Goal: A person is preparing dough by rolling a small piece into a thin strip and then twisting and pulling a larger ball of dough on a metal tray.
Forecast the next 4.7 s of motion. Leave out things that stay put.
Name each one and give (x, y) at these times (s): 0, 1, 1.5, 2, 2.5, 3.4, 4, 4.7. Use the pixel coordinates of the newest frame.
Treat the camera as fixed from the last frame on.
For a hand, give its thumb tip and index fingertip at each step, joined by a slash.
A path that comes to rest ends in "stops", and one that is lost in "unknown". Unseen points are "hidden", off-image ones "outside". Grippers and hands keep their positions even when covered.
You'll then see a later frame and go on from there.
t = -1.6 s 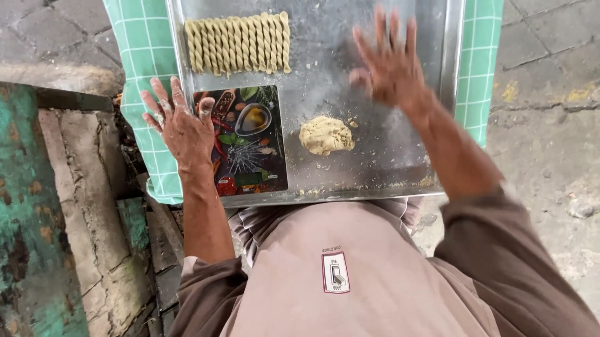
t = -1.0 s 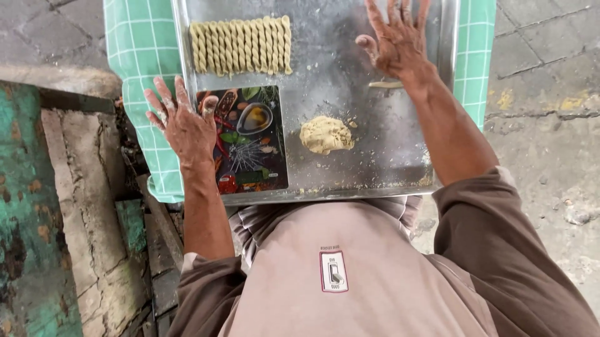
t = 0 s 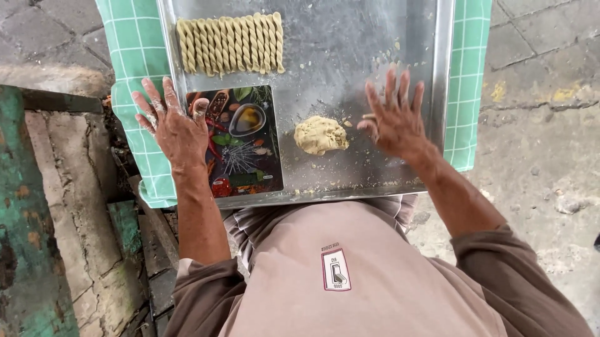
thin dough strip: hidden (376, 96) (376, 81) (375, 80) (380, 95) (380, 79) (382, 98) (381, 96)
right hand: (359, 114)/(369, 72) (358, 95)/(356, 66) (342, 66)/(353, 18) (348, 44)/(362, 2) (332, 99)/(333, 61) (346, 67)/(362, 18) (341, 107)/(346, 66) (356, 138)/(378, 101)

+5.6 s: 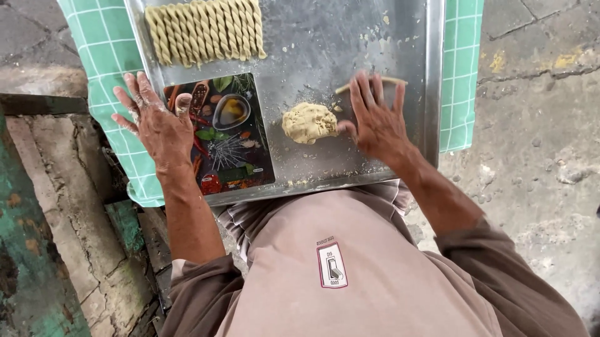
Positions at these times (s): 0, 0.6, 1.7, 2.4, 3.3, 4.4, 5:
thin dough strip: (371, 80) (369, 88) (331, 133) (320, 140) (319, 140) stops
left hand: (190, 98)/(138, 77) (191, 93)/(139, 76) (320, 141)/(319, 126) (317, 142)/(315, 130) (305, 142)/(306, 136) (295, 138)/(298, 133) (293, 135)/(296, 132)
right hand: (338, 122)/(353, 78) (362, 108)/(366, 80) (340, 126)/(336, 117) (323, 138)/(323, 126) (329, 134)/(331, 128) (330, 141)/(332, 133) (333, 143)/(336, 139)

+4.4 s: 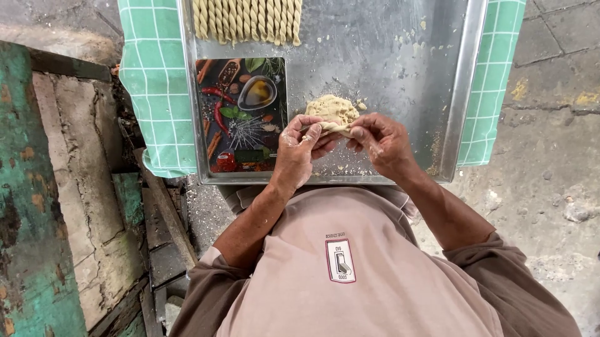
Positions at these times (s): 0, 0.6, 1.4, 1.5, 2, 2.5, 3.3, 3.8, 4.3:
thin dough strip: (333, 129) (336, 131) (337, 126) (336, 122) (341, 95) (331, 36) (305, 4) stops
left hand: (316, 125)/(319, 121) (315, 122)/(319, 119) (315, 122)/(318, 121) (314, 120)/(316, 118) (316, 104)/(316, 97) (313, 67)/(311, 54) (298, 43)/(302, 38) (298, 45)/(300, 40) (299, 71)/(298, 49)
right hand: (350, 133)/(354, 125) (354, 135)/(357, 132) (361, 120)/(362, 116) (357, 123)/(358, 115) (364, 85)/(363, 80) (350, 7)/(346, 22) outside outside (322, 37)/(306, 34)

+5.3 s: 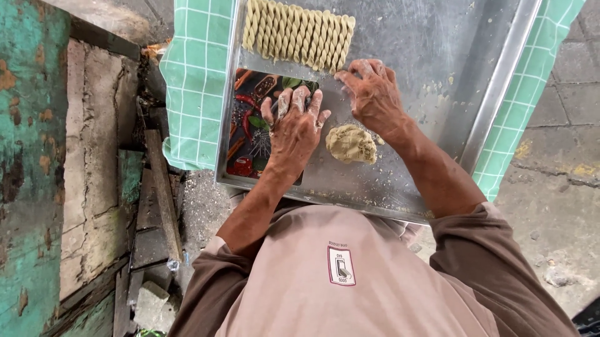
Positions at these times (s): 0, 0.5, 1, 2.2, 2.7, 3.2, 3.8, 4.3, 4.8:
left hand: (327, 112)/(315, 98) (310, 120)/(303, 107) (310, 127)/(304, 113) (324, 138)/(321, 126) (322, 139)/(320, 128) (346, 158)/(347, 146) (349, 160)/(350, 143) (349, 158)/(348, 142) (347, 156)/(347, 143)
right hand: (349, 90)/(342, 80) (354, 86)/(350, 79) (352, 85)/(347, 78) (357, 85)/(348, 77) (361, 109)/(357, 109) (365, 151)/(366, 144) (369, 144)/(364, 140) (369, 147)/(367, 141) (369, 153)/(368, 147)

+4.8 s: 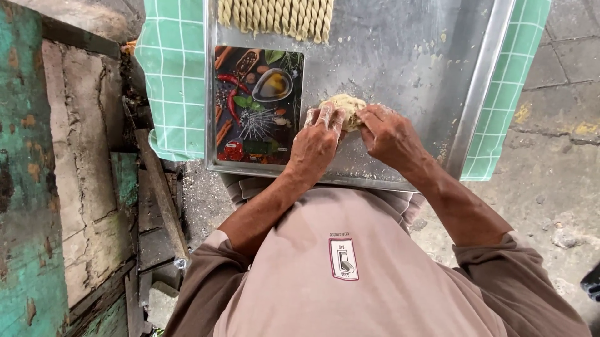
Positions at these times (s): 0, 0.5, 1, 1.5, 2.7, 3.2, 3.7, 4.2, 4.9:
small lump of dough: hidden (383, 120) (415, 119) (385, 129) (369, 121) (371, 122) (366, 126) (358, 127) (368, 119)
left hand: (338, 132)/(338, 118) (358, 140)/(354, 115) (360, 132)/(359, 131) (382, 137)/(385, 122) (369, 118)/(374, 106) (370, 127)/(372, 112) (368, 128)/(369, 117) (360, 130)/(363, 114) (351, 126)/(356, 117)
right hand: (361, 127)/(359, 120) (388, 125)/(387, 113) (414, 120)/(423, 113) (395, 122)/(393, 116) (377, 115)/(379, 110) (374, 124)/(375, 118) (376, 127)/(374, 116) (371, 121)/(365, 120) (376, 118)/(379, 109)

